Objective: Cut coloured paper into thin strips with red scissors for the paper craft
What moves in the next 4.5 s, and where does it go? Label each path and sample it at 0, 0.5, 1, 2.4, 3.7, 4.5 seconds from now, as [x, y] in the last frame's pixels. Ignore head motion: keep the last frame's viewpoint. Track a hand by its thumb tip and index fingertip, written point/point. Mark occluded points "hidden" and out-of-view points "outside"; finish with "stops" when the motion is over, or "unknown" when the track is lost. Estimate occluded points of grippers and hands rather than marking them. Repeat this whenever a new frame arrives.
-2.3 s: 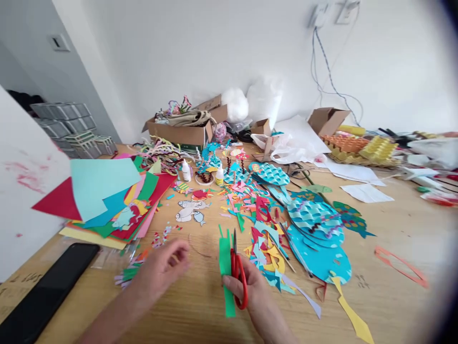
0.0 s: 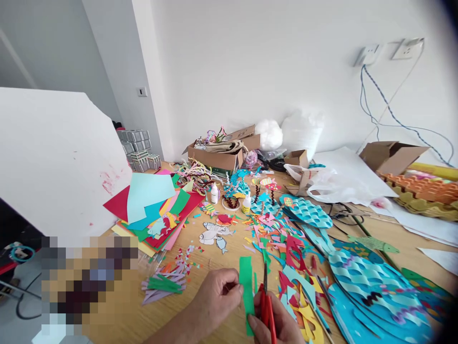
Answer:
red scissors: hidden hidden hidden [267, 312] [253, 323] [256, 324]
long piece of green paper: [247, 290] [241, 292] [237, 259] [231, 238] [236, 239] [243, 246]
left hand: [240, 290]/[237, 300] [249, 302]/[252, 313] [246, 272]/[245, 281] [247, 269]/[245, 275] [251, 274]/[251, 281] [252, 274]/[250, 282]

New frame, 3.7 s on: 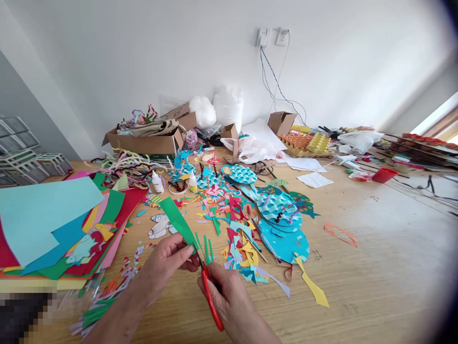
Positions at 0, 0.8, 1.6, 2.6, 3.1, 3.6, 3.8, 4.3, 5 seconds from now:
long piece of green paper: [179, 222] [187, 224] [190, 233] [196, 242] [196, 243] [199, 250] [199, 252] [199, 254] [200, 263]
left hand: [198, 247]/[198, 252] [199, 246]/[199, 253] [198, 243]/[202, 247] [205, 254]/[208, 263] [203, 245]/[201, 254] [204, 246]/[201, 260] [205, 249]/[203, 261] [201, 247]/[200, 261] [203, 251]/[201, 265]
right hand: [203, 275]/[211, 293] [204, 272]/[213, 291] [205, 274]/[214, 293] [206, 274]/[208, 292] [206, 277]/[211, 295] [206, 273]/[201, 292] [205, 272]/[201, 291] [206, 273]/[202, 294] [205, 275]/[202, 295]

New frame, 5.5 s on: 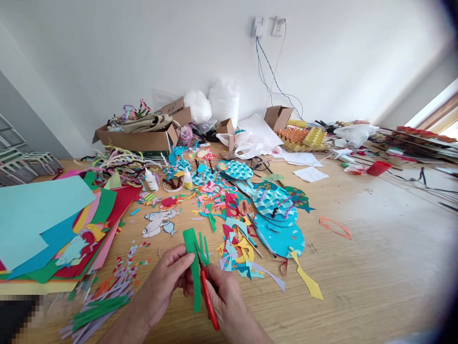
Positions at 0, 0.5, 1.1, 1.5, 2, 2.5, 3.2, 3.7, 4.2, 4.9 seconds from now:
red scissors: [205, 286] [209, 298] [205, 291] [206, 287] [207, 287] [213, 276] [212, 263] [201, 295] stops
long piece of green paper: [195, 269] [198, 271] [197, 278] [198, 285] [200, 289] [189, 254] [179, 238] [164, 220] [168, 222] [171, 224]
left hand: [199, 255]/[195, 270] [196, 249]/[192, 263] [194, 253]/[191, 267] [195, 256]/[192, 272] [198, 260]/[198, 273] [187, 245]/[183, 261] [191, 257]/[189, 270] [181, 243]/[178, 255] [187, 243]/[182, 257] [185, 241]/[183, 253]
right hand: [198, 274]/[192, 296] [198, 273]/[190, 289] [196, 276]/[189, 291] [197, 275]/[190, 290] [198, 271]/[191, 295] [196, 282]/[205, 276] [195, 267]/[202, 260] [196, 286]/[202, 299] [193, 281]/[200, 299] [195, 281]/[204, 300]

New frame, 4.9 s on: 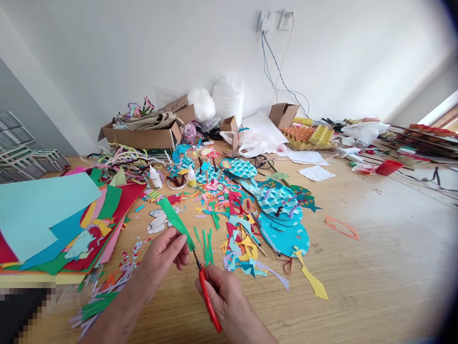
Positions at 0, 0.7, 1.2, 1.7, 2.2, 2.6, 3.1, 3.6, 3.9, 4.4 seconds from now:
long piece of green paper: [176, 221] [180, 225] [182, 226] [186, 229] [188, 233] [188, 235] [191, 239] [193, 242] stops

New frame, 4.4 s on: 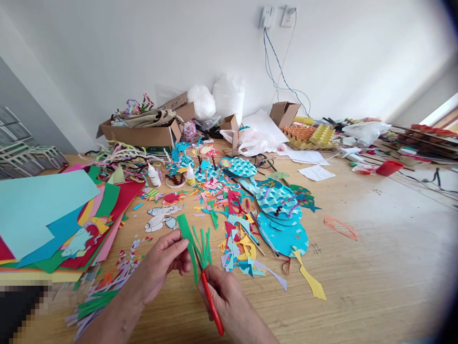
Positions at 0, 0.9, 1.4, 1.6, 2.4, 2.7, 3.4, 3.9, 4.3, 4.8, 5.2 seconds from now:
red scissors: [208, 290] [207, 288] [207, 287] [207, 286] [207, 287] [207, 288] [208, 288] [207, 289] [207, 289] [207, 284] [217, 273]
long piece of green paper: [190, 245] [194, 252] [195, 254] [195, 255] [197, 264] [197, 267] [200, 275] [200, 279] [201, 281] [202, 285] [193, 253]
left hand: [193, 242]/[189, 251] [196, 245]/[193, 258] [195, 243]/[191, 255] [195, 244]/[192, 256] [196, 248]/[193, 260] [197, 247]/[192, 261] [201, 253]/[197, 268] [198, 250]/[193, 265] [199, 253]/[194, 268] [200, 253]/[195, 269] [191, 240]/[186, 254]
right hand: [200, 278]/[206, 298] [200, 273]/[201, 295] [201, 274]/[203, 294] [201, 273]/[201, 294] [199, 273]/[193, 292] [199, 275]/[195, 293] [198, 271]/[186, 287] [197, 273]/[184, 286] [198, 273]/[184, 288] [199, 270]/[194, 293] [202, 275]/[209, 271]

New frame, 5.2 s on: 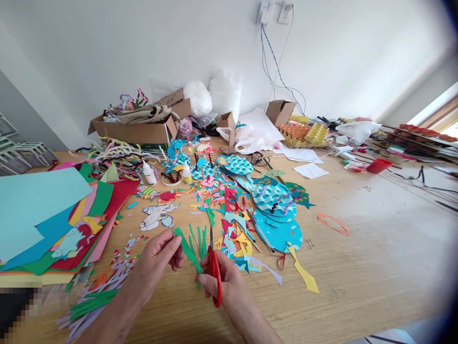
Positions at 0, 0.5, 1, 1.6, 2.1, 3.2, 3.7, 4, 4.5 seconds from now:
red scissors: [214, 270] [228, 253] [218, 235] [214, 210] [203, 257] [198, 289] stops
long piece of green paper: [189, 251] [187, 246] [182, 257] [184, 253] [183, 232] [166, 222] [171, 225] [176, 226] [182, 230]
left hand: [187, 239]/[183, 253] [182, 242]/[182, 242] [184, 251]/[184, 254] [188, 256]/[182, 262] [185, 239]/[183, 240] [181, 240]/[178, 249] [187, 244]/[182, 254] [187, 243]/[183, 253] [190, 246]/[189, 257]
right hand: [198, 273]/[206, 269] [210, 254]/[216, 251] [210, 247]/[211, 241] [203, 222]/[207, 217] [182, 263]/[194, 256] [192, 279]/[197, 293] [192, 276]/[199, 295] stops

